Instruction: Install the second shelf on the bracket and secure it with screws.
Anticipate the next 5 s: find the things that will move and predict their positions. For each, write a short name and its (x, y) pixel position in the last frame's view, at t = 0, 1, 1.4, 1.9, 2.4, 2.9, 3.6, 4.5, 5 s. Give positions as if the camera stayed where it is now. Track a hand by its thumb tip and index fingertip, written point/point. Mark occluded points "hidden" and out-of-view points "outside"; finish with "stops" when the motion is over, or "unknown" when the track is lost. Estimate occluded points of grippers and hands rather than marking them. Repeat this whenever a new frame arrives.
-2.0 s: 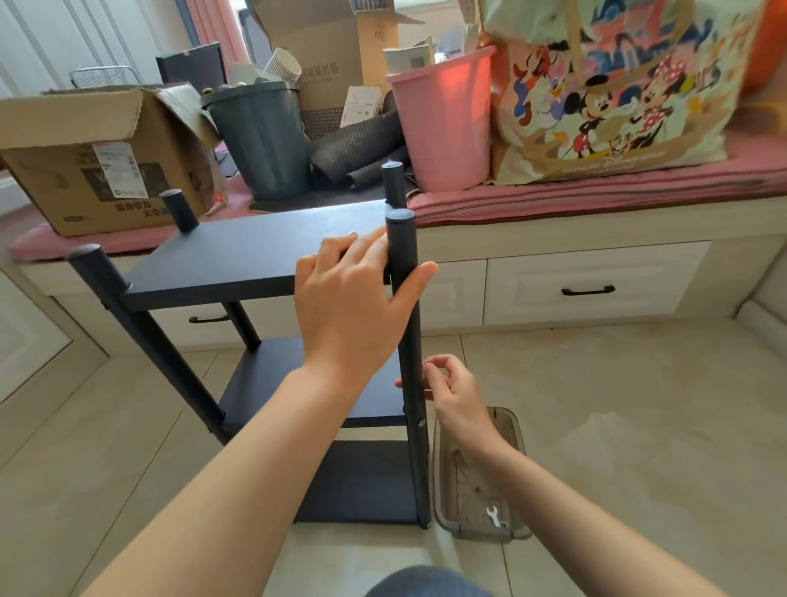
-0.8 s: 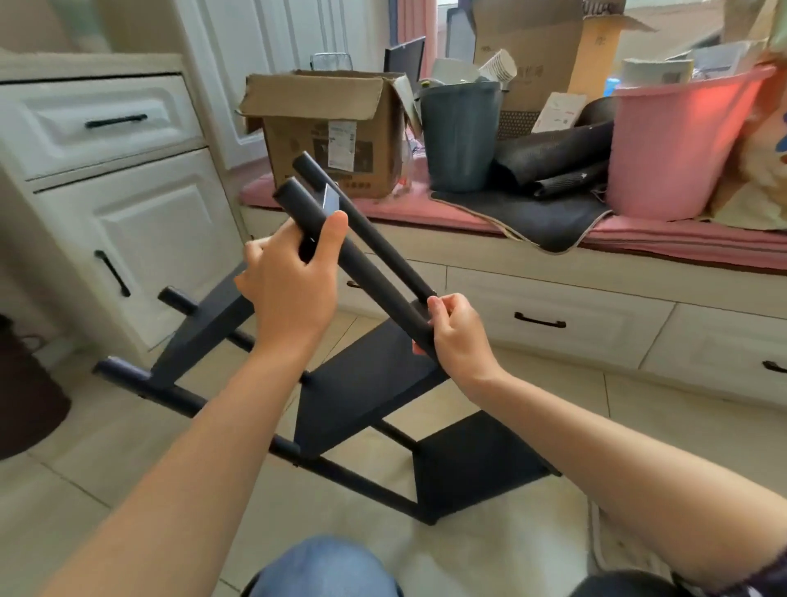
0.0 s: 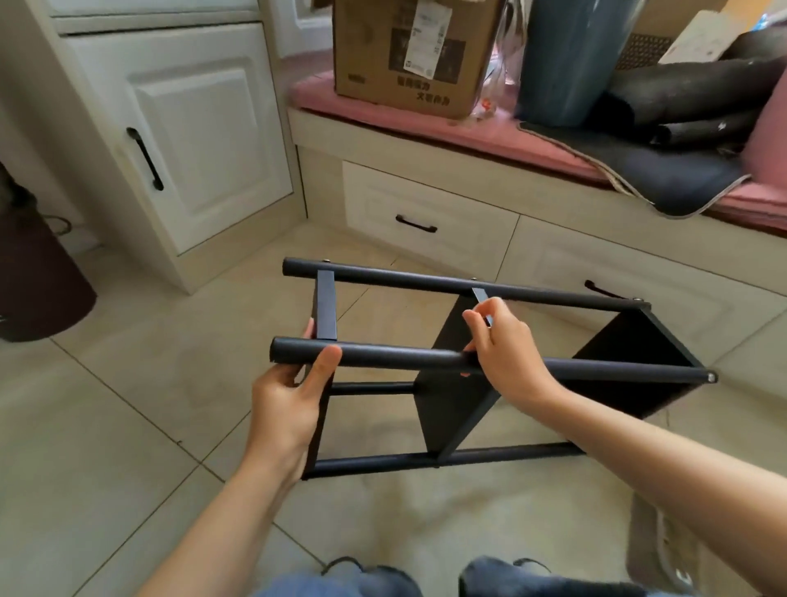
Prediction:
black three-tier shelf rack: (467, 388) (488, 393) (488, 386) (477, 374) (468, 369) (465, 367) (470, 363) stops
left hand: (337, 351)/(330, 333) (324, 374)/(307, 367) (345, 324)/(335, 309) (346, 325)/(342, 334) (354, 318)/(347, 331) (344, 328)/(337, 336) (380, 350)/(343, 304) (336, 451)/(356, 327) (332, 441)/(371, 331)
right hand: (465, 314)/(465, 317) (471, 363)/(475, 369) (430, 355)/(435, 365) (371, 365)/(380, 382) (377, 357)/(384, 376) (372, 362)/(380, 382) (391, 375)/(394, 384) (381, 370)/(381, 379) (375, 387)/(372, 383)

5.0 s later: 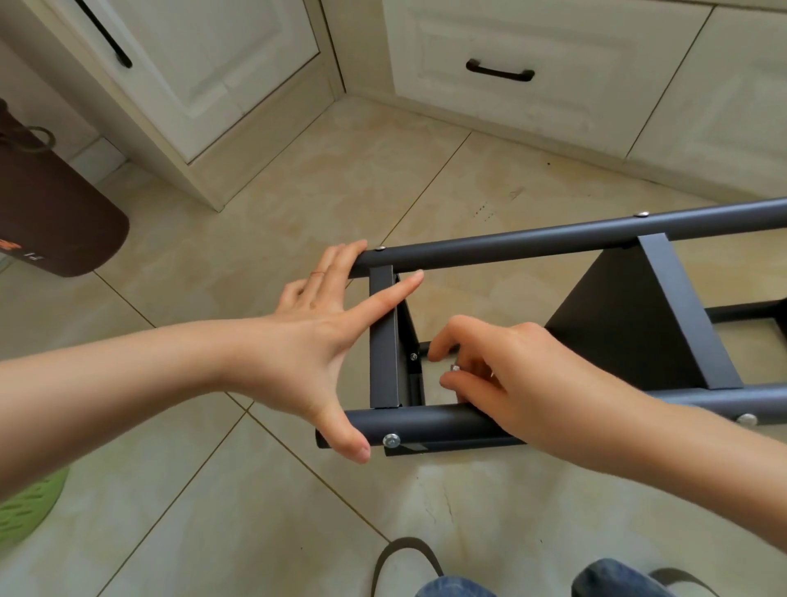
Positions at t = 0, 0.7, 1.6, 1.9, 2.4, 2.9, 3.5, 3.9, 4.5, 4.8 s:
black three-tier shelf rack: (627, 326) (618, 320) (631, 315) (618, 307) stops
small silver nut: (455, 368) (440, 387) (456, 374) (431, 379) (418, 392) (403, 405) hidden hidden hidden hidden
left hand: (365, 466)/(424, 270) (369, 464)/(415, 338) (400, 466)/(403, 349) (397, 460)/(403, 349) (394, 466)/(418, 345) (394, 466)/(409, 339) stops
right hand: (436, 370)/(431, 360) (411, 402)/(399, 400) (428, 413)/(425, 377) (429, 368)/(412, 376) (392, 401)/(393, 403) (397, 394)/(395, 398) (395, 394)/(392, 396) (401, 399)/(407, 399) (392, 401)/(404, 409) (383, 403)/(402, 415)

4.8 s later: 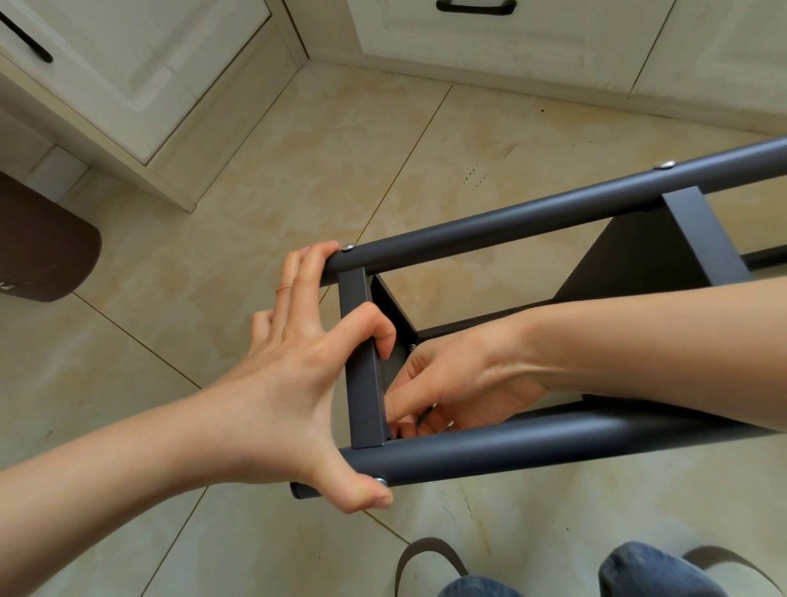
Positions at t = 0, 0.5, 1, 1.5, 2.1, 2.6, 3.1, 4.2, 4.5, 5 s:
right hand: (373, 426)/(394, 444) (390, 437)/(396, 445) (382, 423)/(397, 442) (381, 419)/(401, 440) (384, 422)/(394, 435) (378, 424)/(390, 440) (371, 421)/(383, 442) (383, 423)/(392, 437) stops

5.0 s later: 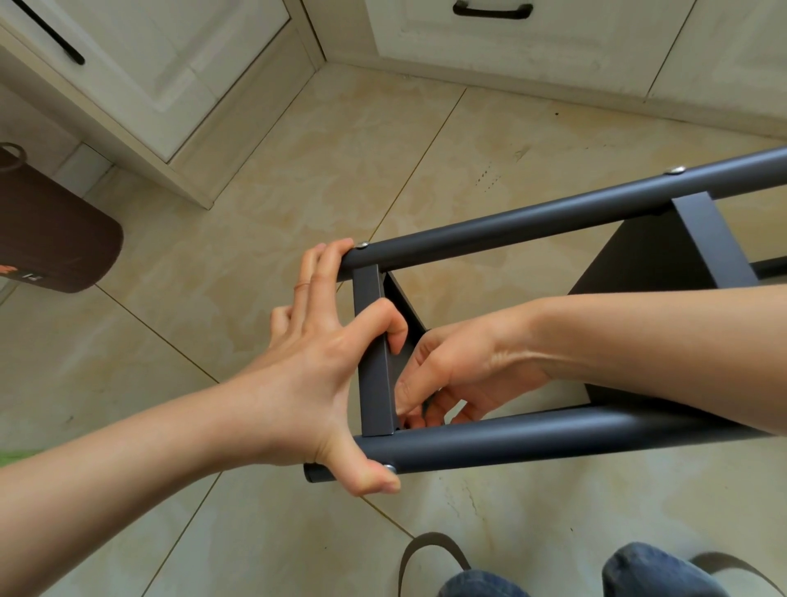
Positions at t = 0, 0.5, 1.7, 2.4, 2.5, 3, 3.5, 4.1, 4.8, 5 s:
black three-tier shelf rack: (648, 289) (658, 325) (737, 353) hidden hidden hidden hidden hidden hidden hidden
left hand: (392, 496)/(395, 354) (394, 494)/(409, 342) (357, 421)/(371, 388) unknown
right hand: (389, 415)/(407, 429) (410, 393)/(414, 419) (531, 395)/(550, 388) unknown

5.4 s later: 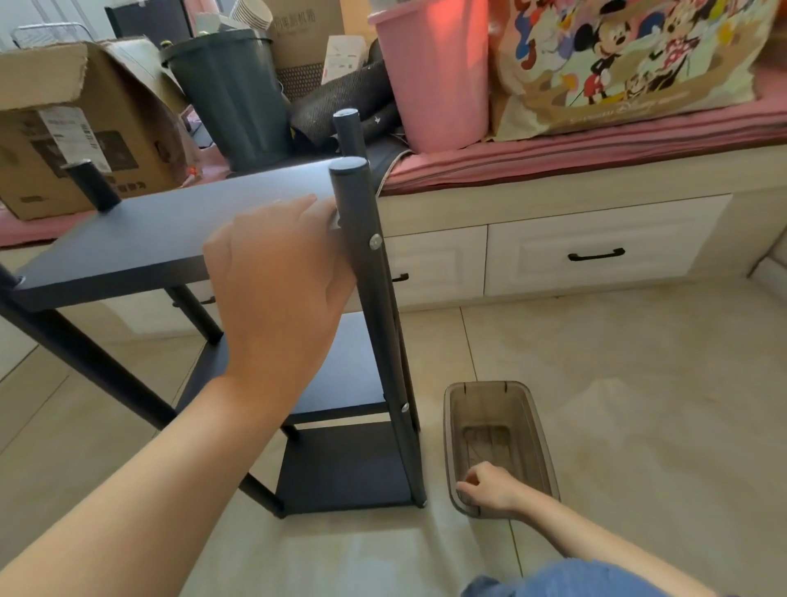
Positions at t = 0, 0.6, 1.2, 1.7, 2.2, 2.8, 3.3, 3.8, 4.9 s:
black three-tier shelf rack: (301, 375) (315, 377) (318, 370) (320, 369) (321, 366) (306, 371) (255, 386) (164, 438) (64, 477)
small silver wrench: (510, 499) (510, 499) hidden hidden (477, 467) (449, 439) (324, 379) outside (48, 394)
left hand: (335, 238)/(312, 206) (333, 231)/(307, 207) (329, 237)/(306, 210) (330, 241)/(306, 210) (327, 243)/(305, 213) (331, 240)/(313, 211) (304, 288)/(293, 229) (153, 372)/(144, 308) (47, 395)/(64, 304)
right hand: (453, 484)/(467, 504) (502, 494)/(494, 486) (490, 478)/(485, 476) (488, 480)/(483, 475) (488, 484)/(482, 471) (464, 469)/(467, 465) (416, 345)/(404, 353) (223, 358)/(225, 386) (185, 371)/(182, 370)

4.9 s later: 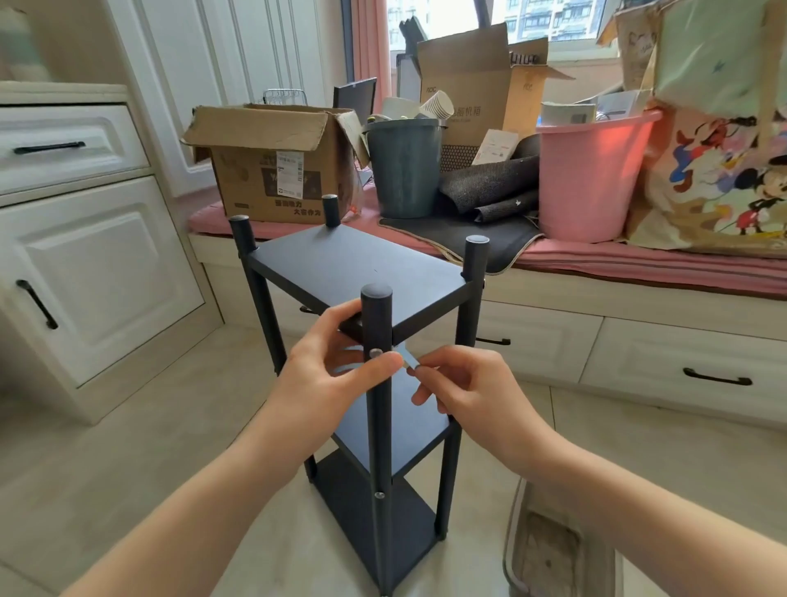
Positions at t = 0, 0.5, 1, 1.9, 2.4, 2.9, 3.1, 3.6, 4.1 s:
left hand: (403, 358)/(381, 304) (381, 357)/(373, 306) stops
right hand: (418, 368)/(409, 367) (416, 355)/(401, 347) (411, 353)/(396, 344) (402, 366)/(392, 364) (380, 361)/(369, 357) (396, 362)/(386, 356) (414, 359)/(404, 350) (419, 353)/(410, 342) (402, 362)/(396, 352)

